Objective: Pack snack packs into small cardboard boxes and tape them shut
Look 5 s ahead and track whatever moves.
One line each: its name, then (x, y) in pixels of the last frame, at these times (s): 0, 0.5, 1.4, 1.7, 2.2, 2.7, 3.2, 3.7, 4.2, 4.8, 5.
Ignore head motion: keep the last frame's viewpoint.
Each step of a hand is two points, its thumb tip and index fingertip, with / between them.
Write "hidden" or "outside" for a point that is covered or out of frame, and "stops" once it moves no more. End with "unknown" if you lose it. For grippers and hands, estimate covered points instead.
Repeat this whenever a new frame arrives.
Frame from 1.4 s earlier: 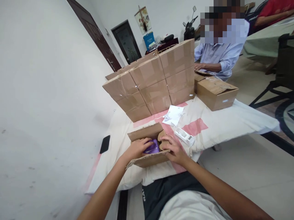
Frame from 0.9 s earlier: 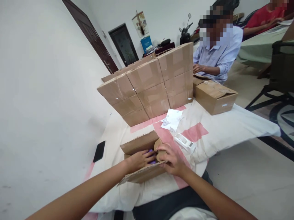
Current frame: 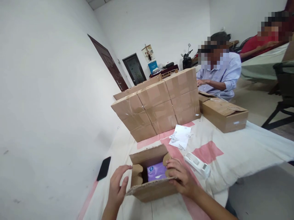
small cardboard box: (152, 175) (153, 163) (154, 157) (151, 154) stops
left hand: (127, 177)/(133, 169) (138, 168)/(131, 155) (138, 159)/(141, 155) (166, 151)/(168, 149) (195, 153)/(197, 155) (191, 151)/(196, 152) (190, 152)/(191, 148) (191, 152)/(192, 149) (191, 151)/(191, 150) stops
right hand: (171, 181)/(169, 179) (169, 159)/(168, 147) (183, 138)/(181, 134) (194, 136)/(194, 142) (197, 140)/(191, 142) (195, 143)/(190, 143) (196, 145)/(193, 144) (200, 147)/(200, 148) (204, 156)/(204, 156) (204, 159)/(208, 158) (204, 159)/(212, 159)

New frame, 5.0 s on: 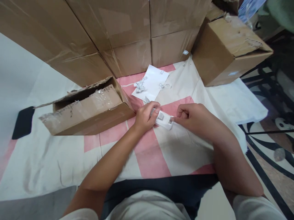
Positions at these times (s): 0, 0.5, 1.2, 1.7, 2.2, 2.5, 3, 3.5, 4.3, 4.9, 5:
right hand: (172, 118)/(183, 120) (172, 120)/(180, 125) (175, 122)/(178, 127) (180, 123)/(182, 126) (178, 125)/(183, 128) (179, 125)/(187, 130) (174, 124)/(188, 128) (172, 125)/(177, 131) stops

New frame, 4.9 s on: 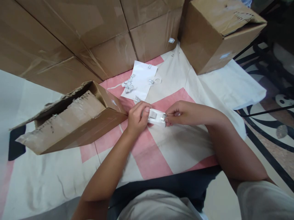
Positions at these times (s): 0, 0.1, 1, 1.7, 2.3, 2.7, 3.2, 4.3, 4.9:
left hand: (148, 107)/(153, 111) (148, 107)/(152, 110) (153, 110)/(153, 107) (155, 111)/(151, 105) (157, 114)/(152, 104) (158, 114)/(152, 105) (160, 116)/(153, 107) (160, 115)/(153, 107) (157, 114)/(152, 106)
right hand: (166, 123)/(171, 127) (166, 123)/(172, 127) (166, 122)/(171, 127) (166, 122)/(173, 127) (167, 121)/(174, 127) (167, 120)/(172, 126) (168, 122)/(181, 128) (168, 121)/(180, 124) (173, 123)/(175, 128)

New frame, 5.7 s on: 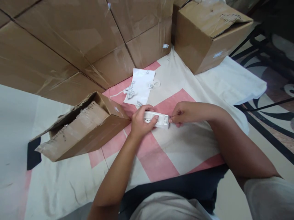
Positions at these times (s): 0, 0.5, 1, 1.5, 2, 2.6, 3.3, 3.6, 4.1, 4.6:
strip of clear tape: hidden hidden hidden hidden (174, 119) (174, 121) (176, 121) (176, 105) (160, 118) (19, 131)
left hand: (156, 116)/(152, 110) (156, 115)/(152, 109) (155, 114)/(153, 109) (169, 128)/(166, 119) (169, 127)/(171, 118) (174, 128)/(175, 123) (182, 140)/(182, 123) (181, 139)/(184, 131) (158, 129)/(165, 125) outside
right hand: (170, 123)/(180, 128) (172, 121)/(187, 124) (170, 124)/(188, 129) (170, 125)/(186, 128) (176, 125)/(190, 127) (179, 125)/(189, 126) (180, 123)/(191, 123) (171, 106)/(182, 108) (151, 122)/(164, 119) (40, 131)/(56, 118)

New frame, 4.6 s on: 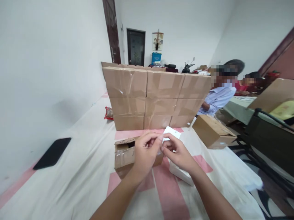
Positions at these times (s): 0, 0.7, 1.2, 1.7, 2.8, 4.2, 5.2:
strip of clear tape: (161, 142) (142, 138) (147, 143) (150, 144) (150, 142) (148, 141) hidden
left hand: (159, 134)/(161, 138) (143, 133)/(142, 133) (146, 142)/(148, 133) (150, 144)/(152, 133) (149, 144)/(149, 133) (149, 141)/(149, 137) (148, 136)/(144, 139)
right hand: (161, 145)/(161, 141) (150, 141)/(146, 138) (152, 142)/(149, 140) (152, 141)/(148, 140) (152, 145)/(150, 138) (152, 145)/(147, 147) (178, 140)/(174, 136)

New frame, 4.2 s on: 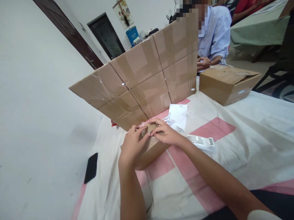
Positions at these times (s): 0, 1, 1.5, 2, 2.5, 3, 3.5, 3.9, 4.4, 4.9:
small white printed label: hidden hidden hidden hidden hidden (195, 120) (194, 113) (195, 115) (183, 120) (179, 118)
left hand: (148, 133)/(149, 127) (148, 128)/(147, 131) (149, 127)/(147, 131) (152, 124)/(151, 124) (186, 117)/(187, 117) (184, 119)/(185, 118) (185, 119)/(186, 118) (186, 118)/(186, 118) (177, 116)/(177, 114) (175, 115)/(176, 115)
right hand: (155, 134)/(150, 138) (183, 115)/(178, 114) (189, 116)/(186, 116) (191, 115)/(191, 116) (193, 117)/(189, 116) (199, 123)/(194, 122) (194, 116)/(192, 115) (193, 114)/(188, 114) (189, 122)/(187, 125) (187, 124)/(182, 126)

